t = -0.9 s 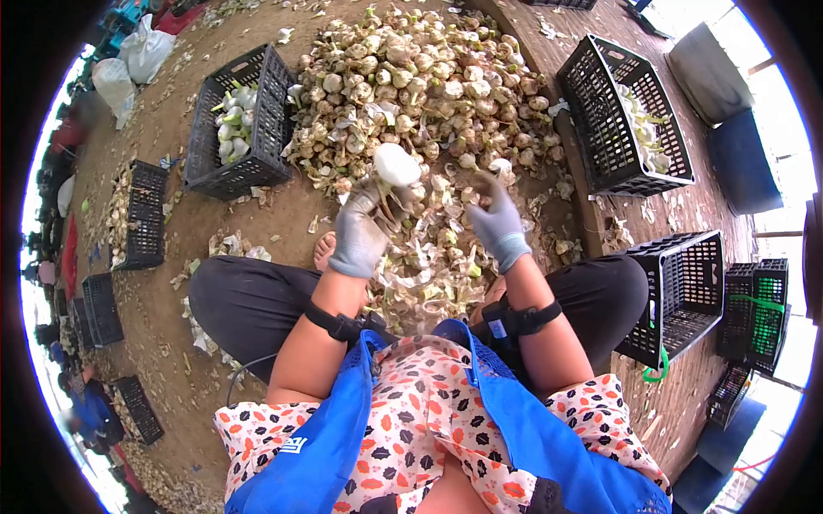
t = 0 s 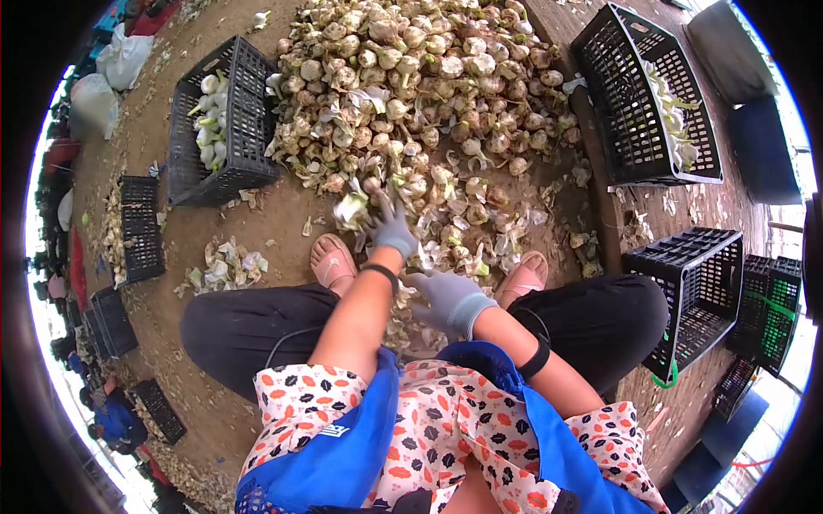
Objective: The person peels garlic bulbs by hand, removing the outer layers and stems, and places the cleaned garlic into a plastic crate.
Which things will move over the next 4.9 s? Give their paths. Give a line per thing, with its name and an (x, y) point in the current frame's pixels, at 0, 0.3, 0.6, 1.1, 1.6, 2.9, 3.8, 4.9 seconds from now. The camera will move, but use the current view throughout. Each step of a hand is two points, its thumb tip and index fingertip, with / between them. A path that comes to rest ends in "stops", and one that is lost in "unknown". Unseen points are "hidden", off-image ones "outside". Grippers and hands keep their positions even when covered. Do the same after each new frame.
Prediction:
small brownish garlic bulb: hidden hidden hidden hidden (423, 199) (432, 224) (434, 219) (614, 190)
left hand: (413, 233)/(399, 200) (419, 279)/(418, 264) (433, 278)/(435, 277) (353, 221)/(353, 211) (406, 205)/(410, 173) (413, 244)/(399, 191) (415, 244)/(418, 221) (429, 239)/(428, 213)
right hand: (413, 304)/(413, 283) (414, 307)/(411, 283) (413, 306)/(411, 288) (411, 304)/(410, 283) (414, 232)/(434, 195) (429, 261)/(439, 253) (421, 257)/(439, 230) (640, 236)/(649, 215)

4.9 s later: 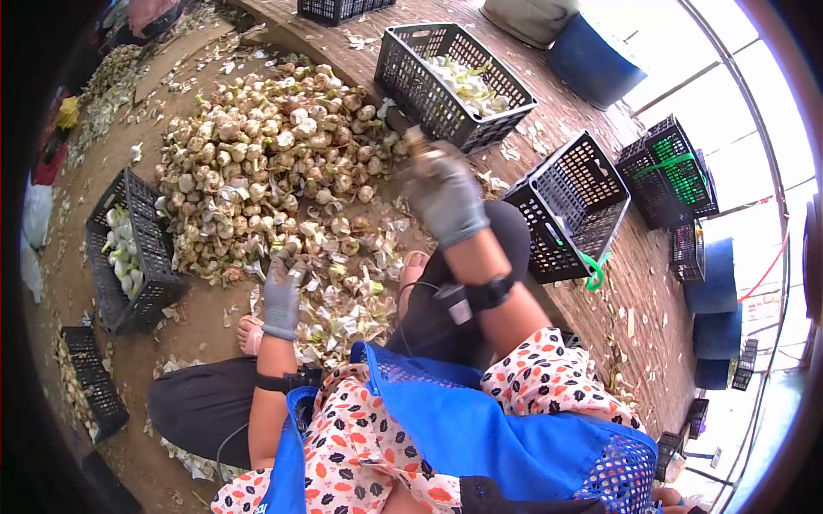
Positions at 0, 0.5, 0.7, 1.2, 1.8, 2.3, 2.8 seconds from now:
small brownish garlic bulb: (422, 157) hidden hidden hidden (559, 202) stops
garlic bulb with green stem: hidden hidden hidden hidden hidden (296, 216) (271, 250)
left hand: (302, 260)/(295, 244) (266, 247)/(260, 230) (328, 277)/(333, 251) (308, 245)/(298, 241) (330, 278)/(330, 270) (287, 216)/(280, 197) (253, 240)/(260, 223)
right hand: (427, 162)/(433, 147) (471, 118)/(455, 110) (400, 133)/(384, 129) (360, 165)/(346, 165) (352, 183)/(341, 181) (304, 204)/(296, 211) (290, 261)/(278, 237)

